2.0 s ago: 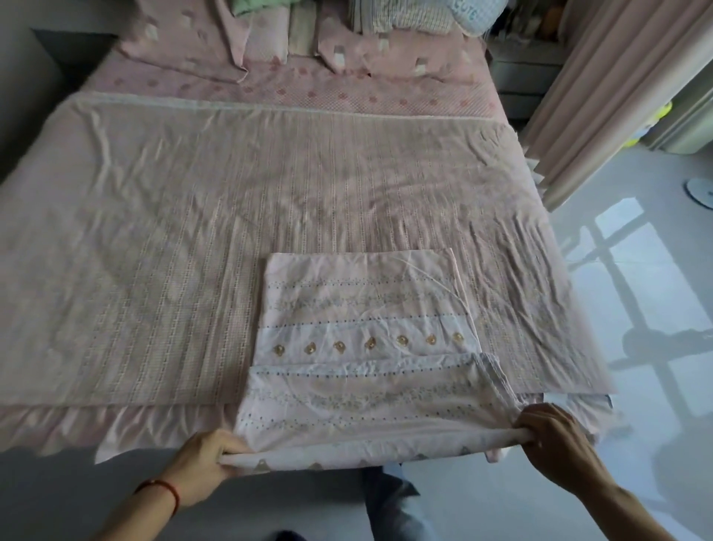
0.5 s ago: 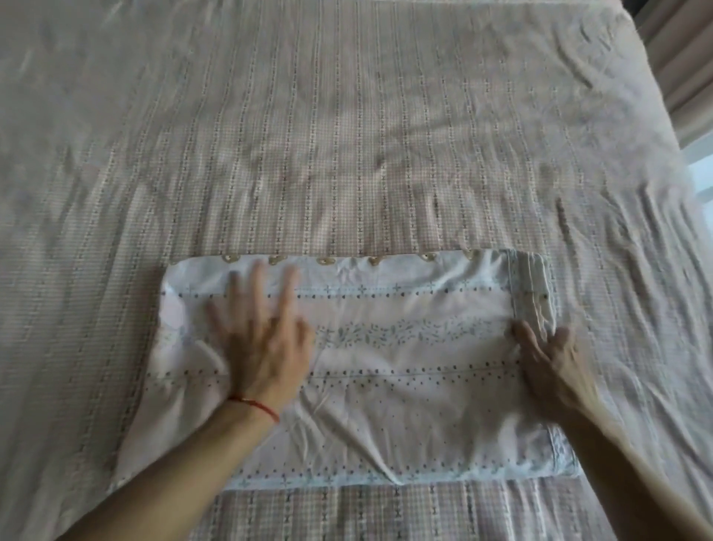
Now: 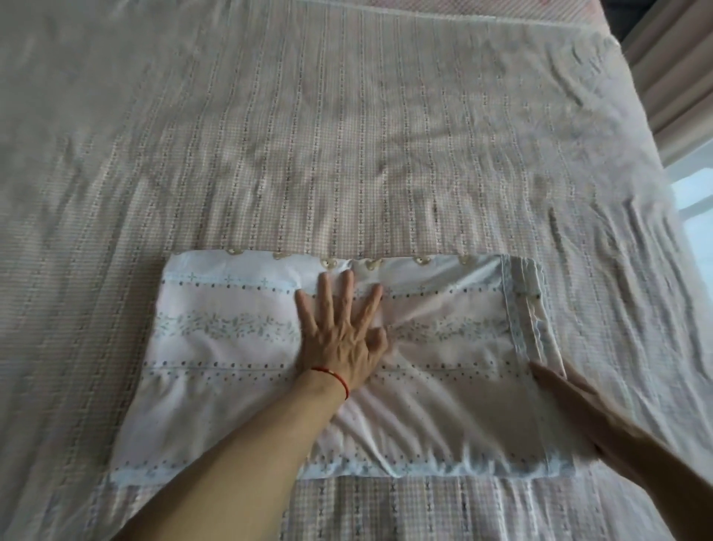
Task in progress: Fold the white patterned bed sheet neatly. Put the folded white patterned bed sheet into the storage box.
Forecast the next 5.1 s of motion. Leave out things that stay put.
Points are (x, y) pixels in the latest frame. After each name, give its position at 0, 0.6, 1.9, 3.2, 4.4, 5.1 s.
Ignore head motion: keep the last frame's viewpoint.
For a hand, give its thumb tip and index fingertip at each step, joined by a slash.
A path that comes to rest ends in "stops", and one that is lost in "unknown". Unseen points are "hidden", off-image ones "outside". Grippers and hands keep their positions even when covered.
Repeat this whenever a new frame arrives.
white patterned bed sheet: (351, 368) (268, 329) (257, 373) hidden outside outside
left hand: (376, 326)/(371, 282) (169, 345)/(204, 349) (203, 341)/(155, 344) unknown
right hand: (534, 364)/(520, 356) (180, 359)/(203, 341) (279, 363)/(324, 303) unknown

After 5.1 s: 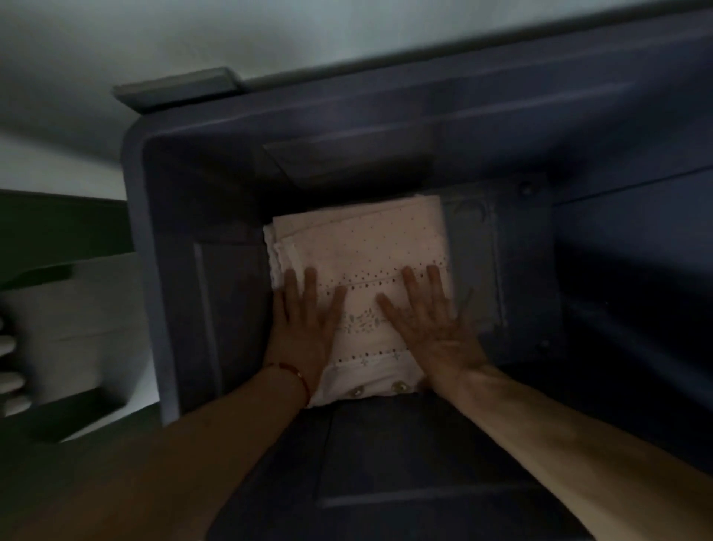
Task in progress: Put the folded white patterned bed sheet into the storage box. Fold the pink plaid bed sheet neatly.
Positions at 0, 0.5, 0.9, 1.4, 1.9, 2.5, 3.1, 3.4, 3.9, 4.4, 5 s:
white patterned bed sheet: (362, 296) (372, 284) stops
left hand: (332, 344)/(334, 281) (391, 403)/(406, 314) unknown
right hand: (420, 375)/(392, 288) (503, 447)/(506, 324) unknown

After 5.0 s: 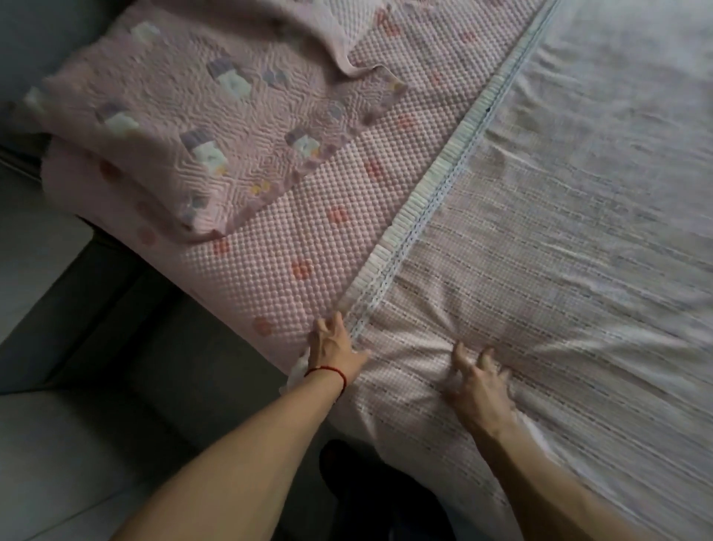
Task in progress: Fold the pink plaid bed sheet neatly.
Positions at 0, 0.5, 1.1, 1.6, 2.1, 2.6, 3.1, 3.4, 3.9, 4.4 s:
pink plaid bed sheet: (579, 268) (579, 268) outside outside outside outside stops
left hand: (366, 350)/(334, 312) (366, 349)/(343, 341) (514, 464)/(500, 463) outside outside unknown
right hand: (444, 389)/(455, 345) (460, 388)/(457, 348) (546, 434)/(519, 430) outside outside unknown

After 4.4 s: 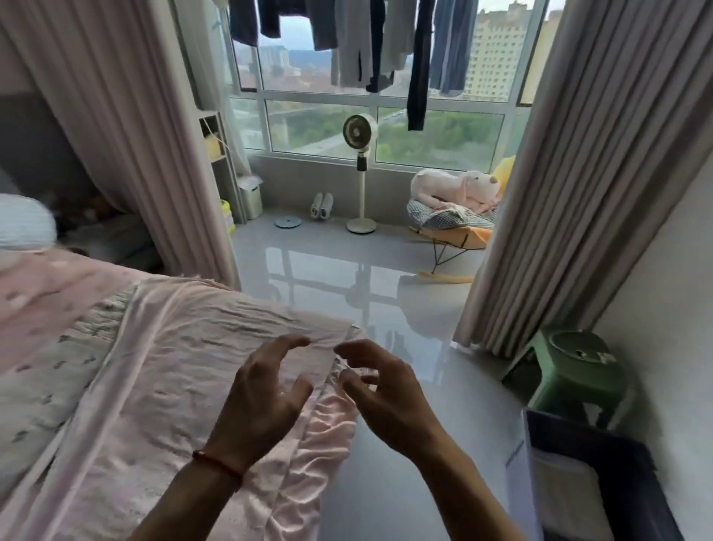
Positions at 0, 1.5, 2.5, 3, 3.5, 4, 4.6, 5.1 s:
pink plaid bed sheet: (178, 396) (178, 396) (178, 396) (190, 391) (182, 381) (191, 388) (226, 403) (225, 412)
left hand: (308, 379)/(315, 338) (290, 190)/(272, 187) (163, 256)/(145, 261) (149, 266)/(133, 273) (162, 260)/(170, 264) (245, 271)/(250, 274) (297, 273)/(301, 277) (322, 306)/(328, 305)
right hand: (341, 370)/(334, 347) (302, 198)/(296, 198) (155, 265)/(150, 269) (138, 284)/(137, 288) (181, 249)/(182, 250) (268, 242)/(263, 239) (322, 255)/(315, 252) (348, 284)/(348, 286)

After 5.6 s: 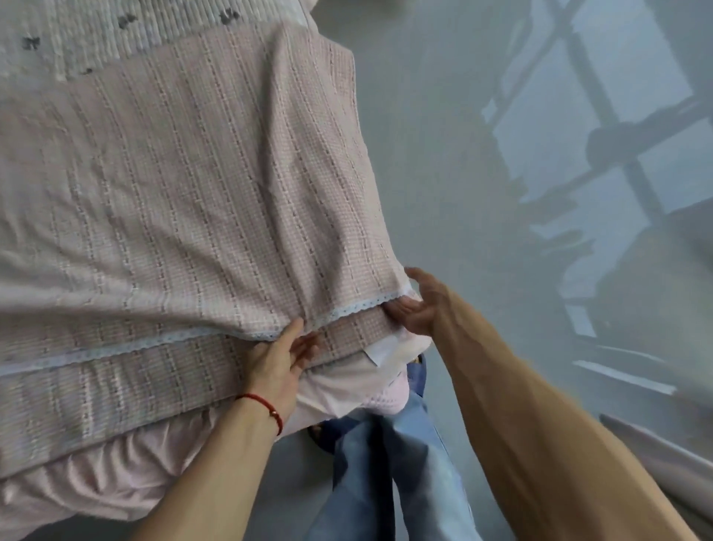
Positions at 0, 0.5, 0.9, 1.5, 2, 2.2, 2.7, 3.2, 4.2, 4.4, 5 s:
pink plaid bed sheet: (189, 223) (218, 222) (239, 220) (220, 231) (166, 245) (120, 255) (72, 288) (54, 294) (9, 292) outside outside
left hand: (304, 321)/(311, 327) (304, 316)/(317, 315) (310, 317)/(321, 320) (283, 342)/(291, 338) (297, 357)/(310, 363) (240, 348)/(252, 355) (147, 399)/(167, 394) (51, 386)/(68, 388) (59, 376)/(86, 400) (71, 387)/(88, 396) outside
right hand: (393, 270)/(393, 290) (404, 267)/(399, 271) (436, 252)/(434, 257) (442, 283)/(441, 295) (323, 304)/(336, 260) (319, 317)/(328, 273) (311, 319)/(322, 273) (138, 378)/(127, 328) (161, 368)/(160, 319) (150, 367)/(150, 316) (26, 402)/(45, 414)

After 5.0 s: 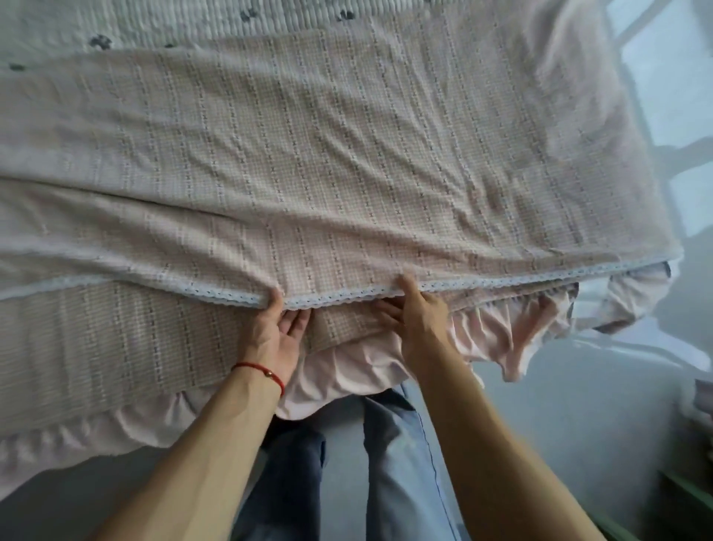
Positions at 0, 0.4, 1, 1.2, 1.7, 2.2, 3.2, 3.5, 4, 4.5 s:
pink plaid bed sheet: (334, 190) (301, 217) (208, 221) (191, 229) (138, 241) (83, 249) (63, 239) (58, 242) outside outside
left hand: (282, 288)/(292, 290) (289, 339)/(293, 341) (143, 314)/(153, 311) (161, 375)/(172, 369) (137, 376)/(147, 377) (47, 355)/(52, 360) (66, 353)/(75, 355) (54, 358)/(74, 359) outside outside
right hand: (399, 272)/(390, 291) (396, 313)/(395, 322) (284, 321)/(291, 332) (290, 333)/(294, 351) (269, 347)/(272, 371) (114, 359)/(94, 302) (165, 341)/(155, 299) (140, 322)/(144, 292) (66, 360)/(65, 333) outside/(9, 422)

